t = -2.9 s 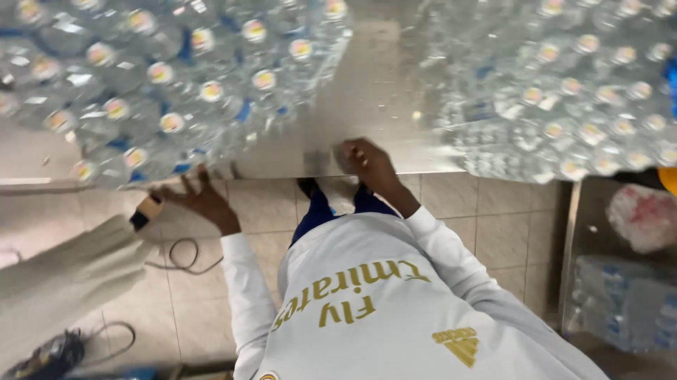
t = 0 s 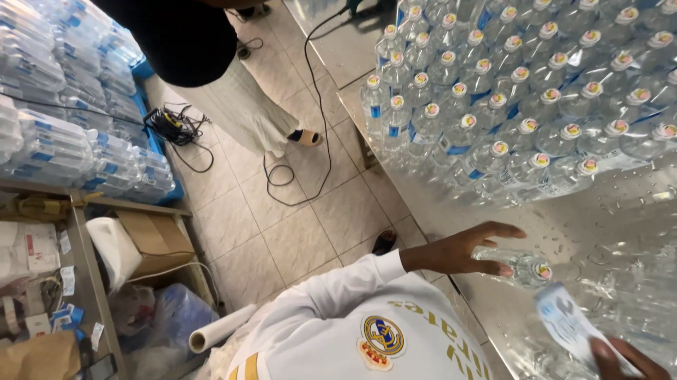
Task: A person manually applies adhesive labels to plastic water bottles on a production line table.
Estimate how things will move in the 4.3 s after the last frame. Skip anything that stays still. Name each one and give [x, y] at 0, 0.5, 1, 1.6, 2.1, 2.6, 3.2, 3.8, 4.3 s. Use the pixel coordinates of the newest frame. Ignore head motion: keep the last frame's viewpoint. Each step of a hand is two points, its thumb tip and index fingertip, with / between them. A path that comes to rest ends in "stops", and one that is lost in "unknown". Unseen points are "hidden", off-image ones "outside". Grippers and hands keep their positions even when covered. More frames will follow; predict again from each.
blue and white bottle label: [567, 323] [534, 306] [532, 307] [532, 304] [537, 308] [539, 306] [536, 307] stops
left hand: [504, 274]/[524, 238] [520, 297]/[529, 288] [518, 297]/[528, 287] [517, 289]/[529, 284] stops
right hand: [582, 328]/[590, 325] [548, 310]/[562, 308] [546, 312]/[557, 310] [549, 311]/[563, 308] [552, 314]/[566, 313] [556, 316]/[571, 314] [553, 316]/[570, 313] stops

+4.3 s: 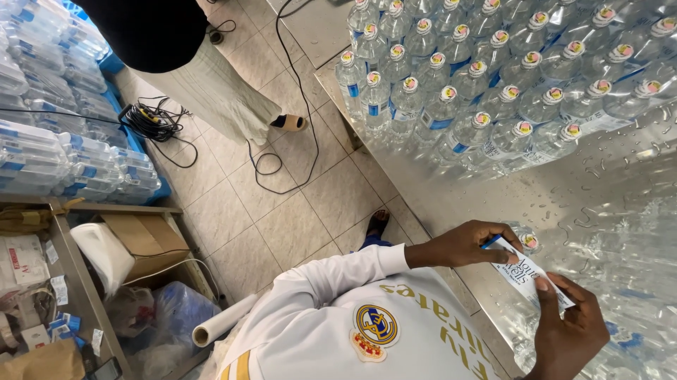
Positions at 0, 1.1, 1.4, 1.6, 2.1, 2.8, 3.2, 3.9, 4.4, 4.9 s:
blue and white bottle label: [524, 273] [525, 272] [527, 272] [526, 271] [522, 266] hidden hidden [548, 278] [559, 278] [561, 275]
left hand: [513, 259]/[521, 252] [508, 252]/[522, 251] [512, 250]/[522, 249] [506, 246]/[521, 248] [506, 248]/[518, 251] [550, 247]/[536, 264] [552, 252]/[527, 274] [572, 239]/[537, 263] [567, 239]/[572, 257] [543, 260]/[570, 245]
right hand: [543, 279]/[556, 275] [544, 280]/[557, 276] [544, 278]/[557, 272] [533, 278]/[555, 272] [557, 278]/[554, 267] [521, 263]/[529, 283] [552, 260]/[543, 278] [595, 305]/[583, 295] [544, 279]/[574, 281] [557, 275]/[573, 280]

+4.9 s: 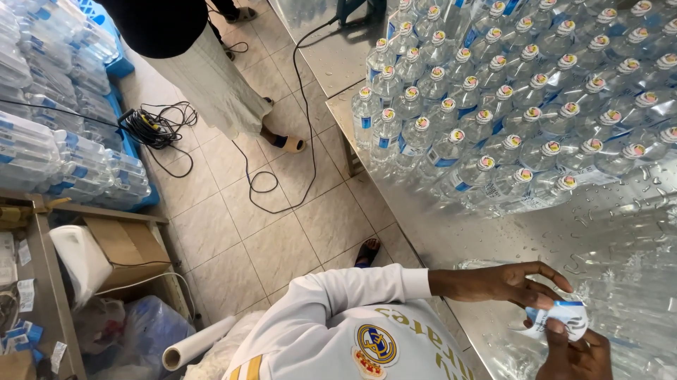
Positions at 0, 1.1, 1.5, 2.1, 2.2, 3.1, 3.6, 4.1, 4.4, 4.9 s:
blue and white bottle label: [557, 319] [527, 312] [495, 313] [550, 285] [541, 286] [526, 284] [523, 275] [520, 274] [518, 270] [512, 276]
left hand: [542, 302]/[567, 290] [526, 272]/[550, 274] [539, 287]/[544, 293] [550, 292]/[517, 274] [538, 293]/[516, 277] [511, 274]/[534, 259] [505, 275]/[532, 260] [507, 268]/[526, 256] [505, 262]/[521, 250] [498, 268]/[515, 254]
right hand: [552, 318]/[568, 325] [569, 356]/[568, 335] [515, 334]/[517, 327] [529, 303]/[534, 302] [516, 304]/[522, 303] [541, 299]/[556, 286] [538, 294]/[546, 279] [536, 289]/[547, 274] [534, 288]/[547, 274] [530, 294]/[540, 281]

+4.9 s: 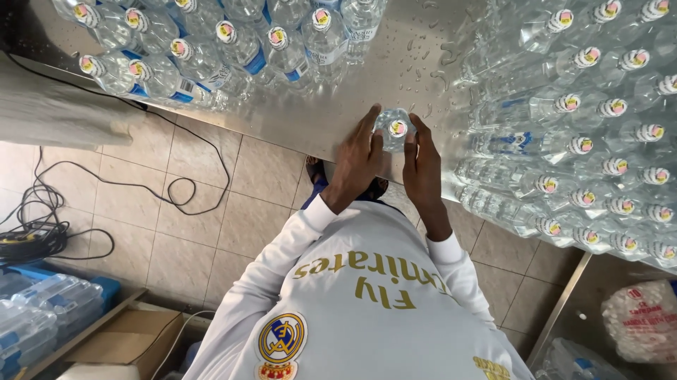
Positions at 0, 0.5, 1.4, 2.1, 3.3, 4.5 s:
clear plastic water bottle: [394, 131] [394, 131] [390, 133] [385, 133] [243, 99] [243, 99]
blue and white bottle label: [390, 130] hidden hidden hidden hidden [258, 100]
clear plastic water bottle: hidden hidden hidden hidden [350, 120] [456, 136]
left hand: [376, 131]/[381, 105] [370, 133]/[380, 106] [367, 132]/[370, 130] [360, 127]/[365, 128] [207, 100]/[199, 99] [361, 131]/[351, 107]
right hand: [412, 136]/[415, 114] [416, 141]/[417, 118] [379, 159]/[416, 115] [373, 153]/[409, 117] [351, 105]/[356, 92] [462, 137]/[477, 118]

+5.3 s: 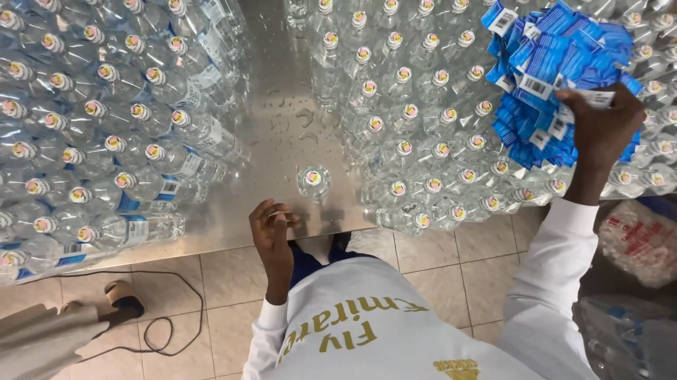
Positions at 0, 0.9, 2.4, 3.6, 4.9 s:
blue and white bottle label: [592, 98] [295, 201] [270, 212] [309, 228] [328, 191]
left hand: [279, 215]/[273, 201] [272, 200]/[282, 195] [244, 187]/[259, 205] [284, 227]/[296, 199] [312, 187]/[311, 163]
right hand: [560, 78]/[598, 116] [289, 188]/[313, 186] [260, 216]/[266, 196] [330, 203]/[327, 204] [318, 213]/[325, 185]

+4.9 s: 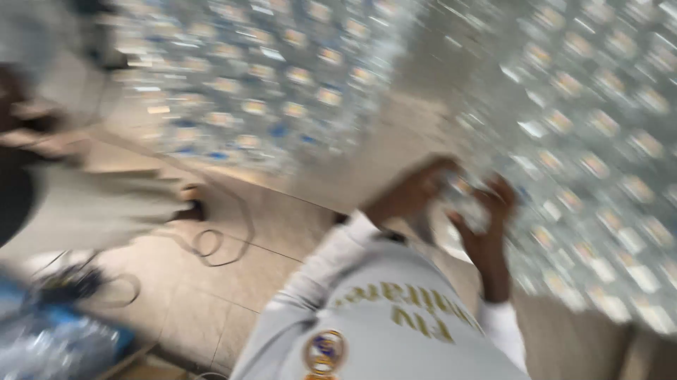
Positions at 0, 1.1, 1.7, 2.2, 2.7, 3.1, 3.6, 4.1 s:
clear plastic water bottle: [457, 190] [392, 184] [391, 182] [394, 183] [391, 184] [395, 182] [391, 178] [390, 178]
blue and white bottle label: [465, 201] [407, 176] [401, 170] [403, 171] [401, 178] [401, 176] [392, 178] [388, 177]
left hand: [445, 189]/[459, 167] [399, 186]/[403, 157] [397, 176]/[398, 153] [399, 177]/[401, 155] [392, 180]/[394, 158] [392, 177]/[395, 159] [381, 182]/[385, 159] [375, 183]/[382, 162]
right hand: [447, 216]/[471, 194] [416, 188]/[420, 162] [409, 183]/[413, 159] [410, 172]/[411, 158] [413, 185]/[406, 160] [415, 182]/[408, 164] [412, 189]/[417, 168] [412, 190]/[414, 168]

